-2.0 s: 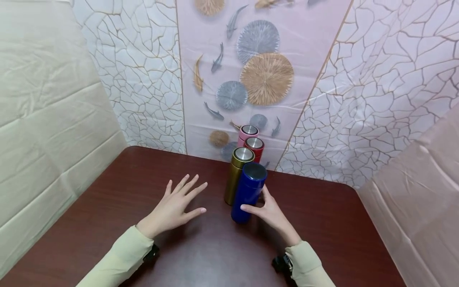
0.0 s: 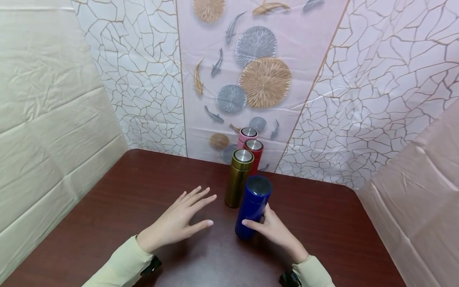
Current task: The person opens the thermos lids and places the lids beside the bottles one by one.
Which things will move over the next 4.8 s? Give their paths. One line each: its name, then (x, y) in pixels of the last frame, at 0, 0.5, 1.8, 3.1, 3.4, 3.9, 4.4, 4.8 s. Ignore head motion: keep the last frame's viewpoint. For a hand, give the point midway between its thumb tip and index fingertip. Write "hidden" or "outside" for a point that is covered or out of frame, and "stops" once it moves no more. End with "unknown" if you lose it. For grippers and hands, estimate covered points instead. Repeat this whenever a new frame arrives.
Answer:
blue thermos bottle: (250, 217) (247, 217) (242, 226) (242, 228) (241, 228) (243, 226) (243, 220) (244, 221)
blue thermos lid: (258, 188) (247, 186) (218, 221) (213, 216) (212, 216) (216, 214) (216, 206) (215, 202)
left hand: (220, 209) (220, 203) (240, 221) (233, 216) (234, 216) (236, 211) (235, 200) (233, 196)
right hand: (253, 205) (248, 202) (233, 219) (236, 222) (236, 223) (239, 220) (240, 214) (238, 215)

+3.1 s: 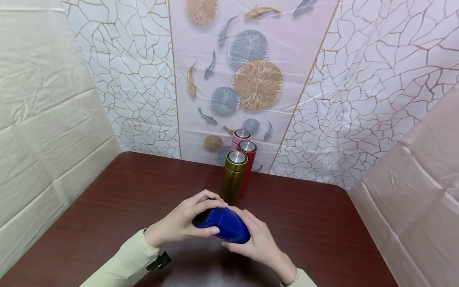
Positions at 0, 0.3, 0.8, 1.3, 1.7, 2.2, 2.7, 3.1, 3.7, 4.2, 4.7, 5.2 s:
blue thermos bottle: (236, 229) (235, 228) (238, 227) (237, 221) (238, 222) (242, 233) (245, 247) (244, 246) (243, 243) (238, 237) (235, 232) (241, 237)
blue thermos lid: (207, 218) (206, 218) (210, 215) (210, 207) (209, 203) (211, 217) (209, 237) (208, 235) (207, 231) (203, 220) (202, 211) (208, 213)
left hand: (227, 217) (228, 216) (230, 211) (228, 201) (227, 197) (227, 218) (222, 239) (220, 237) (219, 234) (216, 220) (213, 209) (212, 213)
right hand: (230, 223) (230, 224) (233, 221) (234, 215) (232, 216) (235, 228) (238, 242) (238, 242) (235, 240) (231, 231) (230, 227) (233, 229)

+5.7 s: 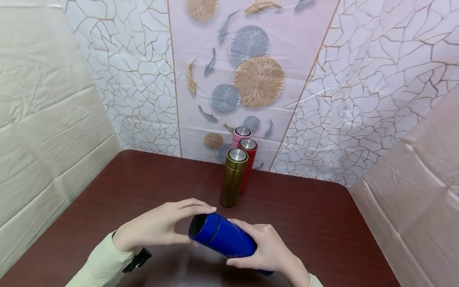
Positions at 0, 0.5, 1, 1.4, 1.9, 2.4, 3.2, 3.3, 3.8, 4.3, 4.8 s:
right hand: (233, 239) (233, 242) (235, 239) (239, 237) (243, 240) (240, 238) stops

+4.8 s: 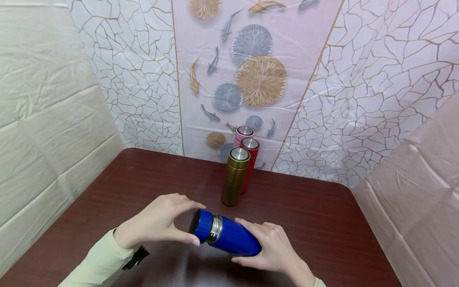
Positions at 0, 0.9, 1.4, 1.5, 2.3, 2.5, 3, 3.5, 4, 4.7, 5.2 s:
blue thermos bottle: (243, 242) (248, 240) (254, 237) (256, 236) (255, 237) (253, 237) (251, 237) (255, 236) (255, 236) (256, 233) (273, 215)
blue thermos lid: (202, 226) (196, 213) (188, 203) (186, 200) (165, 192) (159, 193) (157, 194) (157, 192) (158, 194) stops
left hand: (208, 225) (203, 213) (195, 205) (193, 203) (174, 193) (169, 193) (164, 193) (164, 193) (165, 195) (163, 198) (163, 199)
right hand: (239, 238) (245, 236) (250, 232) (251, 232) (252, 233) (250, 233) (248, 232) (251, 231) (252, 231) (252, 230) (270, 211)

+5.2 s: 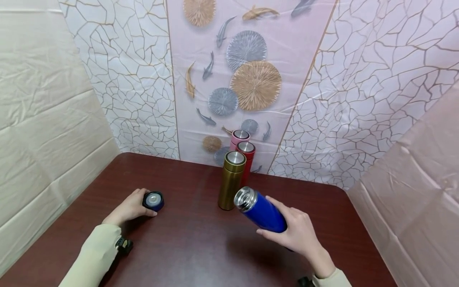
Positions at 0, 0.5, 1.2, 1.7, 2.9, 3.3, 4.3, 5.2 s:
blue thermos bottle: (270, 218) (296, 207) (321, 207) (323, 208) (326, 209) (331, 213) stops
left hand: (159, 203) (159, 203) (159, 203) (159, 202) (159, 202) (160, 202) (160, 202) (158, 180)
right hand: (266, 213) (297, 198) (323, 195) (328, 197) (331, 201) (333, 205) (333, 208) (373, 203)

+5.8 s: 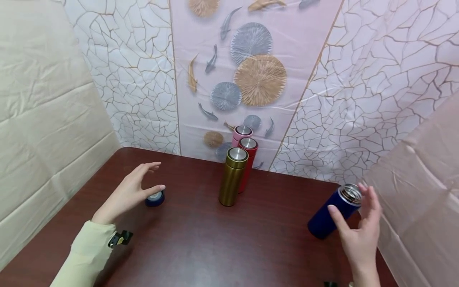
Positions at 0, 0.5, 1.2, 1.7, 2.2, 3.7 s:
gold thermos: (232, 177) (232, 177) (232, 177) (232, 177) (232, 178) (231, 188)
left hand: (169, 175) (174, 178) (177, 181) (179, 183) (182, 185) (183, 186)
right hand: (352, 195) (299, 190) (254, 182) (242, 180) (240, 179) (234, 187)

